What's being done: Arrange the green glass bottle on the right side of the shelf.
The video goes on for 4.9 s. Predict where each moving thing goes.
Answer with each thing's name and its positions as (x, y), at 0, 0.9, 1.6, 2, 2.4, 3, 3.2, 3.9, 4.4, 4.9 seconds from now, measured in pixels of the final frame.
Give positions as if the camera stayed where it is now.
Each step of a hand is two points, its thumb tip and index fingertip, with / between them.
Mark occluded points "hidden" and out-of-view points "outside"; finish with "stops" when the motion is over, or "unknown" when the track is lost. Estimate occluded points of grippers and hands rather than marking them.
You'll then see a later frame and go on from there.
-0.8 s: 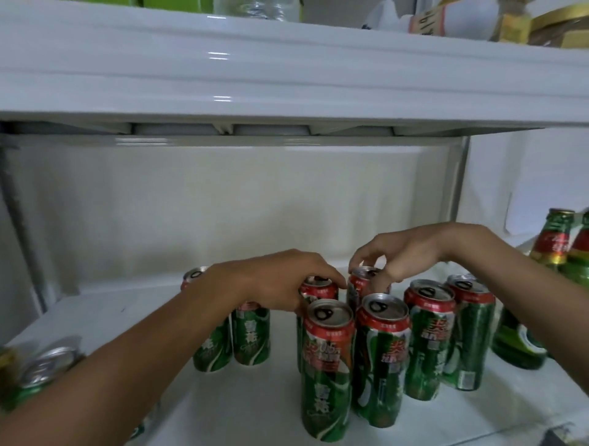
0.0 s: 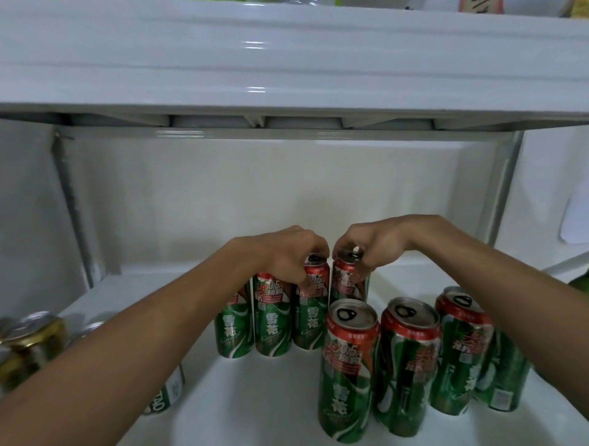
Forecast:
tall green and red beer can: (312, 303) (315, 275) stops
tall green and red beer can: (348, 370) (348, 374) (226, 350) (224, 343) (226, 339) (221, 326) stops
tall green and red beer can: (406, 366) (403, 367) (302, 346) (286, 342) (277, 337) (275, 330) stops
tall green and red beer can: (459, 352) (459, 352) (459, 352) (459, 352) (459, 352) (459, 352) (459, 352) (474, 357) (465, 359) (371, 338)
tall green and red beer can: (503, 368) (503, 368) (503, 368) (503, 368) (503, 368) (503, 368) (503, 368) (541, 353) (529, 355) (436, 337)
left hand: (315, 292)/(326, 254) (371, 365)/(388, 305) (235, 351)/(249, 291) (235, 329)/(238, 292) (239, 323)/(249, 284) (293, 296)/(305, 263) (403, 316)/(425, 289) (487, 337)/(477, 284) (494, 345)/(468, 292) (401, 313)/(384, 279)
right hand: (353, 279)/(337, 265) (412, 388)/(379, 332) (280, 337)/(320, 297) (258, 338)/(273, 283) (250, 325)/(270, 276) (357, 277)/(363, 271) (498, 281)/(486, 264) (523, 334)/(490, 289) (513, 351)/(498, 310) (433, 330)/(418, 296)

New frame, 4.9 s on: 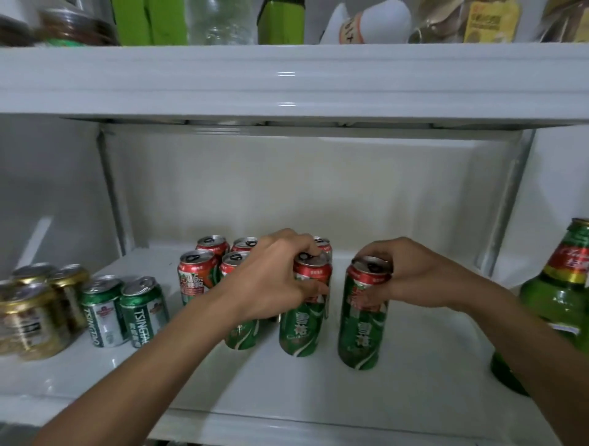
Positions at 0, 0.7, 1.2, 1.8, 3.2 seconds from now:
tall green and red beer can: (305, 305) (278, 303) stops
tall green and red beer can: (364, 313) (315, 301) stops
green glass beer bottle: (548, 311) (548, 311) (548, 311) (557, 312) (419, 282)
green glass beer bottle: outside outside outside outside (471, 284)
left hand: (328, 286)/(321, 257) (292, 281)/(287, 251) (301, 230)/(300, 217) (583, 334)/(532, 272) (442, 312)/(417, 276)
right hand: (358, 304)/(354, 276) (304, 289)/(303, 266) (417, 263)/(417, 255) outside (457, 314)/(470, 290)

